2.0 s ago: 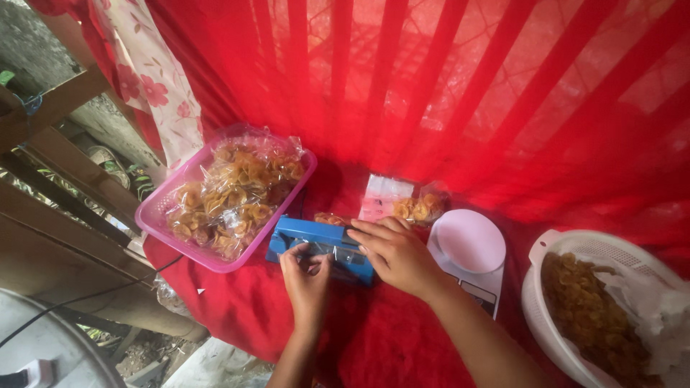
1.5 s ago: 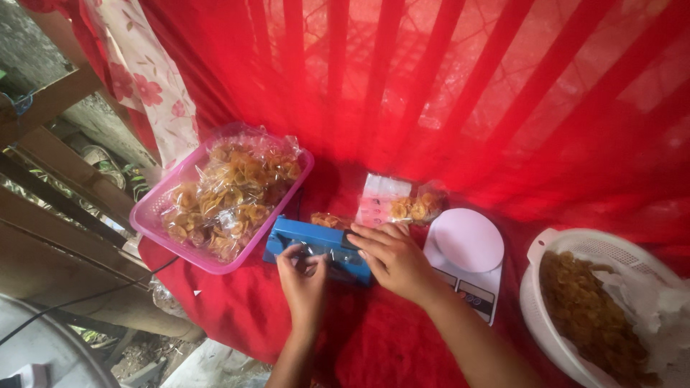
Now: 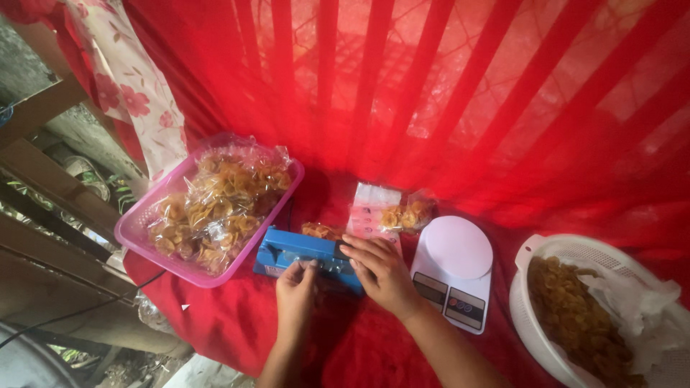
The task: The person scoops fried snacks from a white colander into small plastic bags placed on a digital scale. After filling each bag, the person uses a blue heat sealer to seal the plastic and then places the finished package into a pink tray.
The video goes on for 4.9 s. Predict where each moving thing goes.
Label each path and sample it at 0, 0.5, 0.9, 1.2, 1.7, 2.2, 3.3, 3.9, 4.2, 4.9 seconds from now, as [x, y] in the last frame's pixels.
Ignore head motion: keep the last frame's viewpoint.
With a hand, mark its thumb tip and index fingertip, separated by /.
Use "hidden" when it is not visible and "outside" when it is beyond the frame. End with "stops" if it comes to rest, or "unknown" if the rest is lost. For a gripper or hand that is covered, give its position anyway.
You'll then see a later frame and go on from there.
clear bag filled with fried snacks: [317, 237] [318, 236] [359, 266] [429, 248] [449, 243] [447, 244] [457, 239] [452, 241] [450, 241] [457, 243]
left hand: [312, 262]/[318, 271] [313, 261]/[319, 268] [351, 251]/[361, 253] [425, 214]/[428, 224] [431, 219]/[439, 223] [425, 217]/[436, 222] [439, 228]/[445, 229] [428, 220]/[432, 223] [426, 219]/[429, 222] [430, 239]/[444, 210]
right hand: [352, 262]/[343, 247] [351, 259]/[342, 244] [385, 260]/[377, 217] [438, 238]/[425, 235] [475, 232]/[448, 227] [477, 233]/[454, 222] [488, 231]/[470, 228] [482, 233]/[464, 228] [480, 232]/[460, 228] [491, 233]/[472, 229]

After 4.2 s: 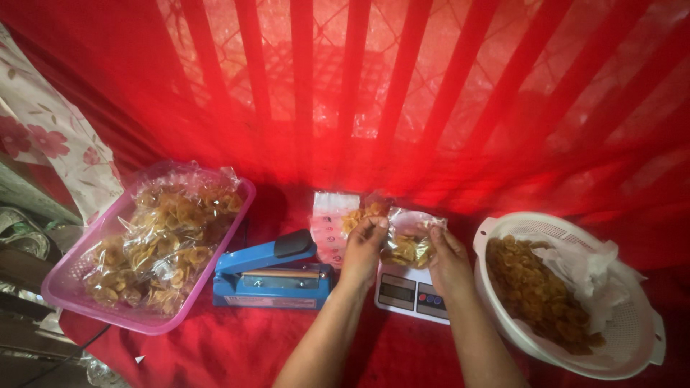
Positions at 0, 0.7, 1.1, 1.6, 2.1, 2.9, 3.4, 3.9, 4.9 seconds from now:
clear bag filled with fried snacks: [411, 239] [418, 241] [418, 242] [411, 250] [418, 237] [417, 235] [405, 238] [329, 260] [269, 283]
left hand: [385, 221]/[388, 224] [391, 240]/[400, 210] [401, 239]/[408, 215] [403, 245]/[409, 219] [404, 239]/[406, 215] [407, 241]/[402, 203] [388, 226]/[395, 224] [330, 290]/[329, 270] [275, 290]/[259, 276]
right hand: [438, 226]/[419, 226] [449, 226]/[430, 224] [446, 226]/[427, 224] [412, 245]/[407, 234] [416, 242]/[411, 230] [417, 240]/[409, 232] [430, 232]/[419, 226] [334, 243]/[324, 236] [292, 286]/[269, 272]

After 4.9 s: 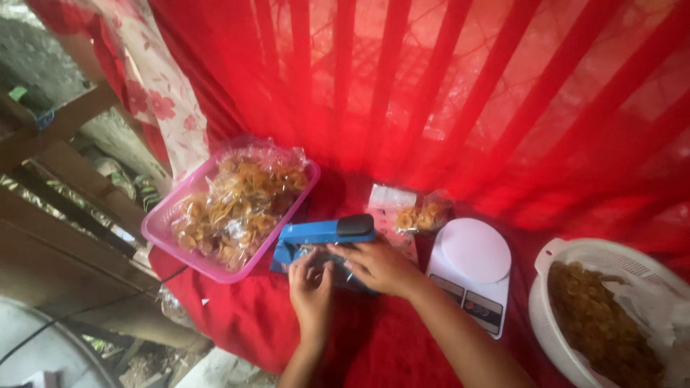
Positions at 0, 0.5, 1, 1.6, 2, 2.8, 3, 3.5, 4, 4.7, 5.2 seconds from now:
clear bag filled with fried snacks: [327, 257] [325, 256] [323, 258] [331, 241] [334, 236] stops
left hand: [330, 264]/[317, 249] [333, 272]/[308, 255] [335, 274]/[308, 257] [336, 271]/[308, 255] [336, 272]/[308, 253] [338, 272]/[308, 254] [337, 272]/[308, 253] [315, 265]/[325, 266] [320, 259]/[328, 278] [327, 259]/[337, 268] [329, 255]/[338, 267]
right hand: [349, 263]/[329, 245] [338, 261]/[314, 242] [335, 264]/[314, 246] [357, 243]/[343, 228] [362, 259]/[351, 243] [363, 258]/[351, 239] [363, 258]/[351, 240] [363, 257]/[353, 242] [364, 256]/[354, 242] [364, 254]/[355, 240] [361, 247]/[351, 233]

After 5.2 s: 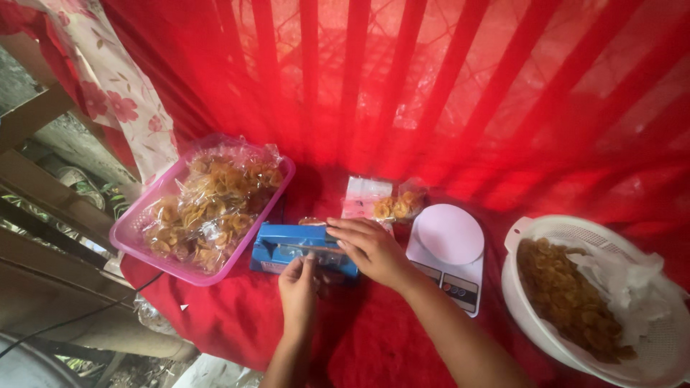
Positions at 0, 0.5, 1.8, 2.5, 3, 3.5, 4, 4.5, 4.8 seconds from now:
clear bag filled with fried snacks: [315, 231] [402, 248] [450, 239] [336, 183] [205, 201] hidden hidden hidden hidden
empty clear plastic bag: hidden hidden hidden hidden hidden hidden hidden [398, 227] [439, 221]
left hand: [310, 255]/[319, 266] [406, 227]/[413, 236] [445, 235]/[448, 231] [304, 165]/[308, 167] [179, 173]/[153, 163] [387, 233]/[397, 223] [378, 239]/[379, 236] [395, 222]/[387, 217] [431, 222]/[435, 213]
right hand: [340, 244]/[329, 230] [413, 259]/[407, 220] [455, 241]/[448, 232] [479, 241]/[459, 228] [476, 242]/[456, 230] [453, 242]/[444, 236] [392, 262]/[384, 242] [406, 250]/[402, 238] [464, 215]/[458, 211]

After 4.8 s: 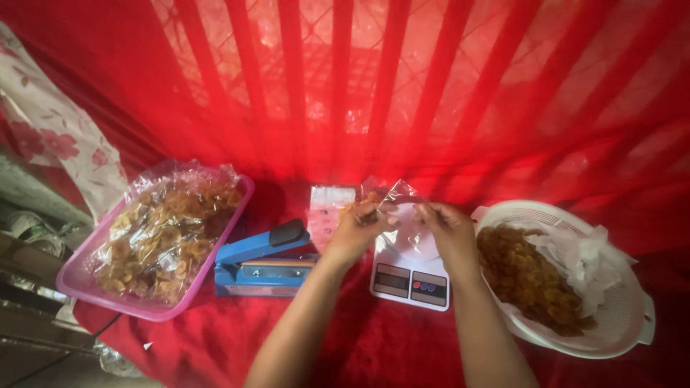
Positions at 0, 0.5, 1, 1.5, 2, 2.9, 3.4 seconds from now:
empty clear plastic bag: [400, 218] [424, 205] [424, 227] [430, 230] [432, 226] [450, 227] [453, 232]
left hand: [392, 220]/[395, 211] [404, 219]/[408, 217] [425, 202]/[412, 218] [442, 203]/[427, 217] [444, 194]/[427, 211] [443, 216]/[459, 206] [447, 224]/[462, 219]
right hand: [423, 210]/[417, 206] [456, 201]/[453, 196] [426, 219]/[436, 213] [439, 217]/[445, 211] [443, 214]/[451, 208] [566, 275]/[571, 288] [574, 273]/[570, 274]

